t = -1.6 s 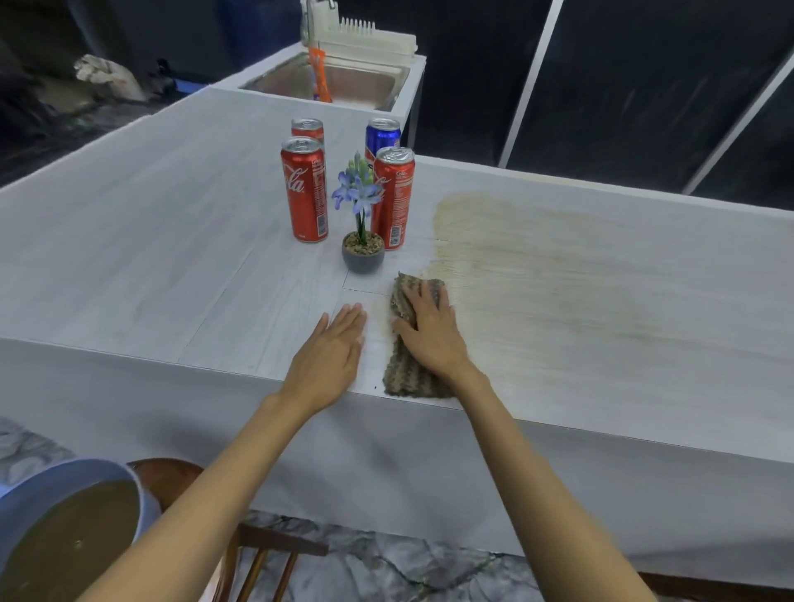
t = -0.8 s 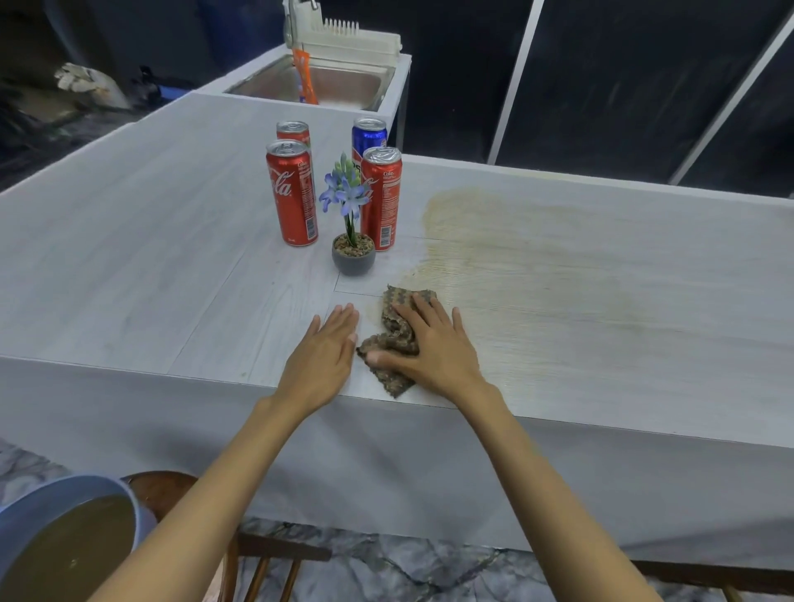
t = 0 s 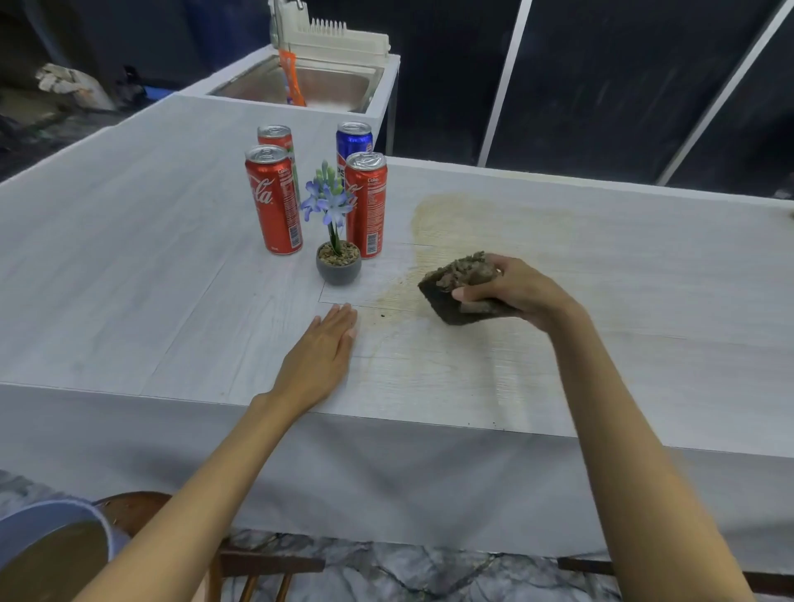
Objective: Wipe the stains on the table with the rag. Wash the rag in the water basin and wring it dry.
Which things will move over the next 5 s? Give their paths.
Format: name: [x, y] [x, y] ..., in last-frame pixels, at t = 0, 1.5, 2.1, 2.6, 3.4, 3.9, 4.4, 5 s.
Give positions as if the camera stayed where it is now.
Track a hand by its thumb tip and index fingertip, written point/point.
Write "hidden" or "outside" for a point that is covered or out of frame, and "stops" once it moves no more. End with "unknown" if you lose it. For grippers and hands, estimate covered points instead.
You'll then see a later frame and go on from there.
brown patterned rag: [464, 289] [491, 328] [474, 336] [311, 355] [30, 583] [33, 592] outside outside
left hand: [350, 327]/[352, 302] [373, 327]/[374, 295] [398, 330]/[391, 301] [227, 403]/[237, 370] outside [38, 595]/outside outside outside
right hand: [449, 300]/[458, 276] [458, 340]/[458, 305] [488, 330]/[506, 301] [304, 344]/[304, 327] [5, 575]/[53, 547] [64, 572]/[53, 553] outside/[46, 566] [33, 561]/[40, 583]

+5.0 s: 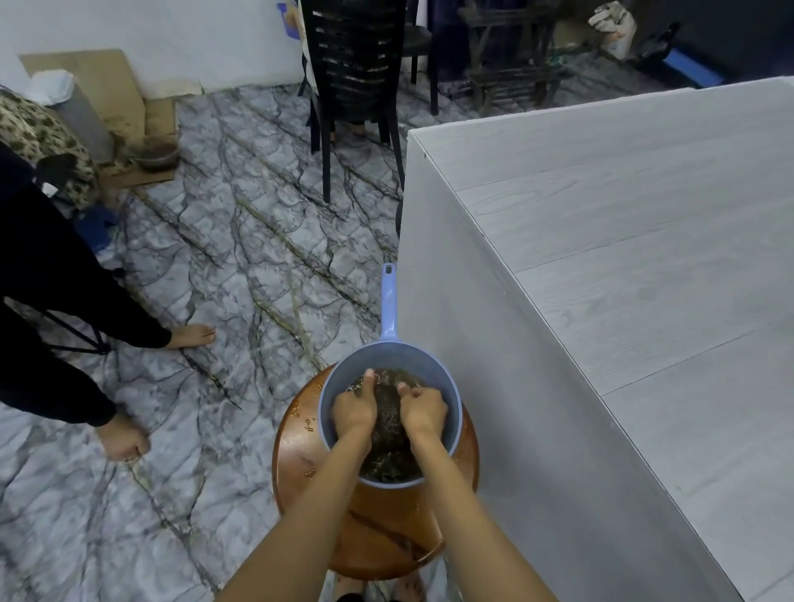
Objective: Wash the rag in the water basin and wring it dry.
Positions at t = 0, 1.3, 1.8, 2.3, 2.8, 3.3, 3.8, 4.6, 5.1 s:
brown patterned rag: [388, 416] [390, 414] [389, 412] [388, 412] [382, 400] [392, 414] [399, 408] [401, 392] [400, 352]
left hand: [367, 369]/[372, 401] [361, 376]/[369, 397] [366, 375]/[368, 397] [372, 391]/[371, 398] [393, 387]/[393, 361] [429, 348]/[395, 377] [402, 338]/[400, 378] [428, 390]/[439, 379] [432, 346]/[440, 351]
right hand: [403, 382]/[394, 397] [414, 377]/[406, 390] [407, 370]/[401, 386] [401, 384]/[403, 399] [393, 434]/[390, 378] [370, 441]/[362, 429] [381, 402]/[375, 420] [386, 435]/[368, 399] [379, 446]/[340, 436]

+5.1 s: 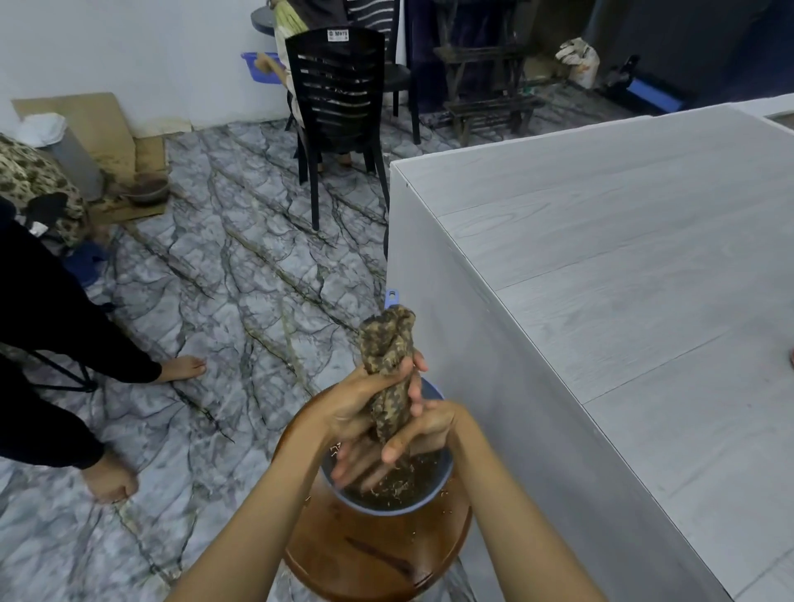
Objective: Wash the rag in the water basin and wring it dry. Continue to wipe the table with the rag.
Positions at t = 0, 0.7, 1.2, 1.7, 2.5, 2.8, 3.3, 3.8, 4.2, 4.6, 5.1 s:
brown patterned rag: [390, 372] [385, 376] [373, 383] [376, 409] outside outside outside outside outside outside outside
left hand: [418, 364]/[427, 369] [411, 356]/[401, 393] [393, 352]/[404, 369] [392, 384]/[388, 377] outside outside outside outside outside outside outside
right hand: [373, 467]/[334, 459] [374, 426]/[364, 436] [374, 436]/[378, 434] [370, 414]/[384, 395] outside outside outside outside outside outside outside

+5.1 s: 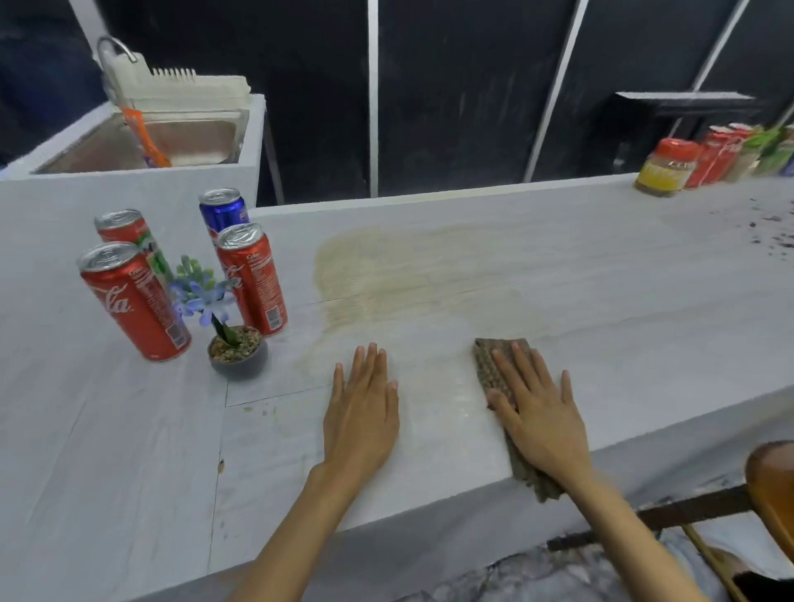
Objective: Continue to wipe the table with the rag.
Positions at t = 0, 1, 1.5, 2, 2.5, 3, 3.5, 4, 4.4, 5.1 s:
brown patterned rag: [515, 416] [534, 348] [500, 320] [451, 277] [429, 253] [412, 242] [392, 244] [373, 260] [427, 292] [385, 299]
left hand: [388, 374]/[376, 336] [459, 327]/[442, 298] [435, 303]/[419, 279] [410, 297]/[394, 275] [410, 294]/[392, 271] [374, 309]/[356, 281] [345, 321]/[327, 293] [340, 323]/[318, 297] [336, 324]/[317, 301] [296, 396]/[284, 358]
right hand: [495, 386]/[505, 343] [511, 335]/[501, 298] [479, 310]/[468, 276] [434, 267]/[426, 242] [414, 240]/[409, 219] [395, 231]/[393, 213] [379, 233]/[372, 216] [359, 252]/[342, 235] [409, 288]/[388, 263] [368, 286]/[356, 262]

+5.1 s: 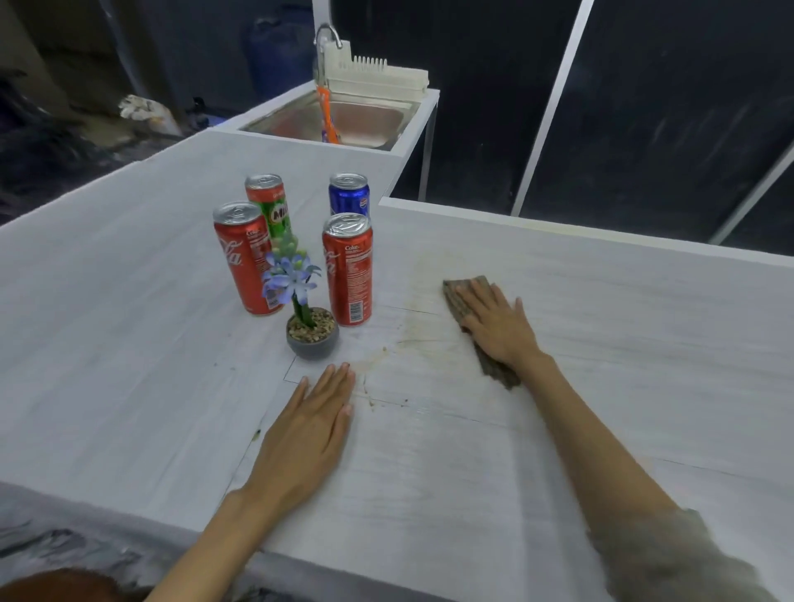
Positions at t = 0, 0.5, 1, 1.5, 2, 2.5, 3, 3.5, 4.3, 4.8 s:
brown patterned rag: [480, 331] [508, 388] [508, 438] [451, 465] [408, 496] [425, 514] [510, 535] [498, 538] [507, 408] [439, 357]
left hand: [347, 401]/[351, 357] [345, 403]/[349, 360] [257, 406]/[272, 363] [230, 404]/[244, 362] [229, 405]/[245, 361] [235, 410]/[250, 366] [377, 437]/[387, 388] [374, 434]/[385, 385] [346, 417]/[356, 374] [283, 390]/[299, 354]
right hand: [466, 312]/[462, 282] [494, 364]/[495, 326] [495, 407]/[504, 364] [440, 430]/[455, 379] [398, 457]/[406, 399] [420, 469]/[440, 412] [499, 490]/[525, 436] [484, 497]/[507, 436] [489, 381]/[514, 347] [422, 337]/[425, 304]

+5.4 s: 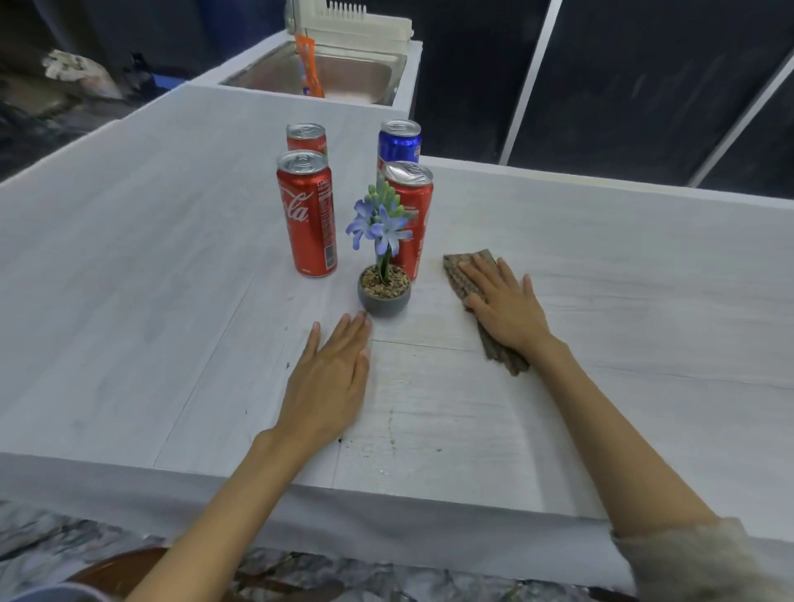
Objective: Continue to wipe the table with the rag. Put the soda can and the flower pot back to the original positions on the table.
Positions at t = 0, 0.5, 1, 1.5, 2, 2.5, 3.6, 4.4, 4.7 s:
brown patterned rag: [484, 310] [450, 427] [303, 349] [349, 400] [365, 392] [389, 397] [392, 396] hidden hidden
red Coca-Cola can: [308, 213] [308, 213] [308, 213] [308, 213] [308, 213] [308, 213] [311, 211] [617, 145] [639, 145]
red Coca-Cola can: [407, 222] [407, 222] [407, 222] [407, 222] [407, 222] [407, 222] [410, 226] [698, 170] [691, 164]
left hand: [364, 344]/[367, 306] [291, 372]/[296, 328] [237, 375]/[243, 330] [237, 375]/[239, 332] [235, 376]/[237, 332] [303, 365]/[307, 320] [336, 189]/[296, 153] [657, 118]/[622, 78] [669, 125]/[637, 98]
right hand: [469, 293]/[465, 259] [431, 394]/[437, 336] [277, 324]/[287, 281] [320, 369]/[339, 315] [338, 365]/[365, 315] [365, 366]/[400, 320] [381, 209]/[421, 179] [698, 141]/[744, 122] [693, 142]/[727, 128]

